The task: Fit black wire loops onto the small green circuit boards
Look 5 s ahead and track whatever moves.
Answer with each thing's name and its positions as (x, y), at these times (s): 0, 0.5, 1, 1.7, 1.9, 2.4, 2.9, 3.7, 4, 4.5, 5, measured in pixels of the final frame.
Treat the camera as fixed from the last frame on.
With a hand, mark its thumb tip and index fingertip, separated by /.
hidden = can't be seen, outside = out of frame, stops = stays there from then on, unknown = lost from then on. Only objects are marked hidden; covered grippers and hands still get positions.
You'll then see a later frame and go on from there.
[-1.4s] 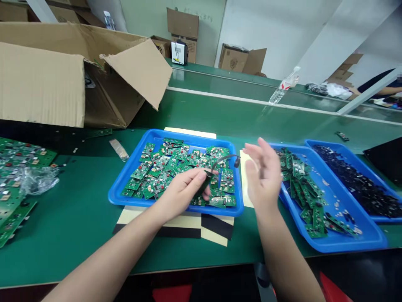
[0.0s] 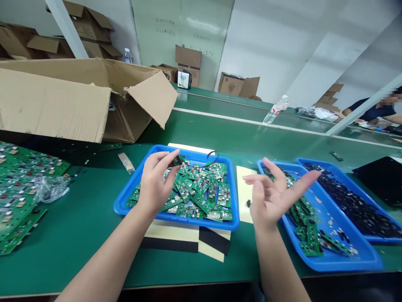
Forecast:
small green circuit board: (177, 161) (210, 192) (205, 189) (206, 198) (205, 200) (205, 201) (184, 167) (207, 189) (199, 180) (198, 181) (210, 194)
thin curled black strip: (207, 162) (226, 228) (227, 222) (211, 188) (214, 184) (217, 187) (189, 148) (215, 191) (204, 187) (215, 182) (213, 197)
left hand: (178, 166)/(181, 151) (203, 194)/(217, 188) (204, 193)/(211, 180) (209, 197)/(217, 186) (209, 194)/(218, 188) (210, 201)/(216, 193) (187, 173)/(190, 160) (204, 193)/(215, 182) (195, 182)/(204, 172) (195, 184)/(204, 175) (198, 193)/(215, 189)
right hand: (258, 184)/(318, 173) (222, 185)/(215, 193) (211, 194)/(213, 208) (212, 191)/(214, 197) (217, 188)/(214, 191) (225, 187)/(225, 178) (250, 188)/(239, 188) (218, 197)/(211, 195) (215, 219)/(203, 196) (255, 195)/(248, 210) (216, 191)/(210, 191)

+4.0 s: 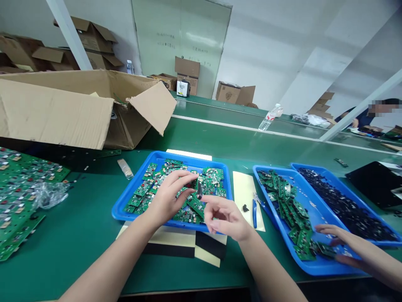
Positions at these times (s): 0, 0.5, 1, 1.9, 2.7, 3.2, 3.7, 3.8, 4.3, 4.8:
small green circuit board: (195, 185) (194, 186) (206, 199) (203, 197) (204, 204) (205, 209) (205, 211) (204, 208) (225, 186) hidden
thin curled black strip: (200, 192) (210, 187) (209, 202) (220, 215) (211, 192) (211, 195) (210, 199) (209, 194) (261, 192) (300, 190)
left hand: (192, 187)/(200, 178) (191, 189)/(200, 180) (195, 197)/(211, 194) (199, 197)/(205, 187) (207, 201)/(211, 195) (210, 206)/(211, 203) (211, 200)/(213, 209) (209, 197)/(211, 206) (203, 191)/(206, 193) (184, 198)/(177, 192)
right hand: (210, 223)/(199, 200) (247, 198)/(241, 213) (212, 196)/(206, 196) (206, 199)/(207, 198) (211, 196)/(213, 191) (211, 198)/(215, 190) (211, 195)/(215, 188) (211, 196)/(213, 190) (232, 181)/(238, 175) (292, 192)/(301, 183)

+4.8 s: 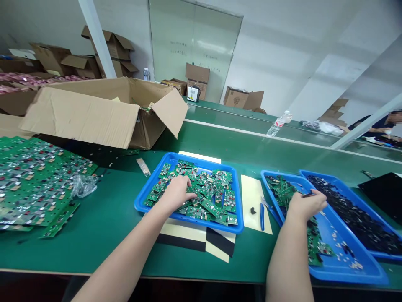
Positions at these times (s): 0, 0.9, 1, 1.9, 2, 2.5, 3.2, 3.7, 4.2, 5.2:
small green circuit board: hidden (217, 198) (214, 198) (208, 198) (208, 197) (209, 200) (208, 205) (209, 206) stops
left hand: (196, 195)/(190, 190) (210, 198)/(216, 197) (217, 204)/(220, 193) (211, 191)/(216, 182) (209, 193)/(215, 181) (217, 198)/(221, 193) (214, 196)/(218, 196) (215, 197)/(217, 197) (214, 196)/(215, 196) (215, 193)/(213, 199)
right hand: (300, 197)/(309, 189) (221, 187)/(226, 183) (221, 187)/(225, 184) (222, 192)/(214, 180) (220, 194)/(218, 175) (217, 197)/(211, 184) (217, 197)/(209, 185) (217, 197)/(209, 187) (217, 198)/(208, 187) (217, 196)/(216, 182)

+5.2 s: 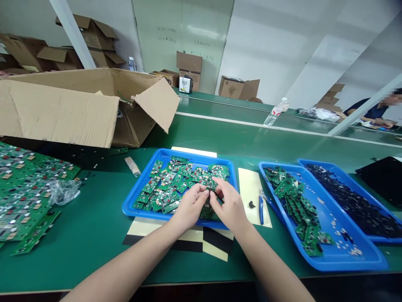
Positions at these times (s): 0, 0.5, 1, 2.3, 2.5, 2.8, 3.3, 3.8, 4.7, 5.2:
small green circuit board: (207, 204) (202, 199) (206, 201) (187, 171) (205, 191) (205, 192) (210, 198) (209, 196) (212, 201) (212, 193)
thin curled black strip: hidden (221, 192) (213, 190) (200, 189) (214, 212) (220, 218) (213, 195) (212, 187) (222, 188) (218, 187)
left hand: (210, 191)/(208, 197) (208, 182)/(205, 190) (215, 191)/(206, 198) (189, 178)/(190, 165) (203, 192)/(210, 184) (207, 195)/(208, 185) (212, 201)/(214, 191) (210, 190)/(213, 181) (217, 198)/(221, 194) (213, 199)/(216, 188)
right hand: (213, 194)/(210, 179) (217, 189)/(212, 191) (218, 189)/(213, 189) (216, 203)/(207, 205) (221, 185)/(211, 190) (213, 198)/(212, 210) (212, 197)/(215, 209) (214, 192)/(210, 180) (228, 187)/(221, 183) (223, 190)/(220, 191)

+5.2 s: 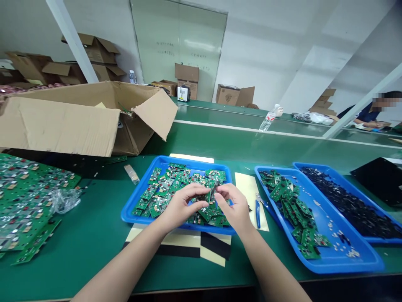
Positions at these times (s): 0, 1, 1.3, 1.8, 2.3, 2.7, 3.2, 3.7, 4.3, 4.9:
small green circuit board: (208, 198) (204, 199) (204, 198) (206, 202) (210, 204) (210, 207) (206, 207) (207, 214) (251, 178) hidden
thin curled black strip: (214, 192) (207, 204) (220, 209) (222, 212) (212, 196) (213, 196) (224, 178) (217, 181) (266, 164) hidden
left hand: (208, 204)/(212, 193) (200, 198)/(208, 190) (203, 201)/(210, 192) (207, 206)/(216, 199) (210, 202)/(218, 198) (211, 202)/(219, 199) (210, 195)/(214, 199) (215, 200)/(212, 205) (175, 178)/(172, 174) (156, 175)/(156, 168)
right hand: (218, 195)/(215, 195) (207, 204)/(209, 212) (208, 203)/(213, 213) (208, 206)/(215, 216) (214, 204)/(219, 211) (213, 204)/(220, 211) (220, 196)/(222, 184) (212, 199)/(213, 189) (257, 174)/(262, 168) (295, 183)/(306, 176)

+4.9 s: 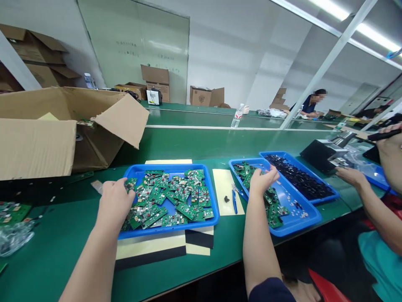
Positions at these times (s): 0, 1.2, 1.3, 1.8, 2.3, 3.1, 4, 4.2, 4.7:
small green circuit board: (130, 185) (181, 195) (184, 188) (166, 193) (174, 197) (181, 200) (184, 210) (184, 209) (180, 206)
left hand: (132, 187)/(131, 181) (181, 200)/(179, 178) (182, 197)/(177, 180) (173, 188)/(175, 187) (184, 195)/(180, 198) (191, 201)/(189, 201) (189, 200)/(192, 211) (190, 200)/(191, 210) (184, 194)/(182, 206)
right hand: (261, 172)/(268, 164) (191, 196)/(193, 183) (191, 194)/(194, 181) (192, 197)/(187, 195) (186, 204)/(183, 180) (193, 194)/(193, 195) (192, 200)/(192, 206) (192, 201)/(193, 206) (190, 200)/(192, 185)

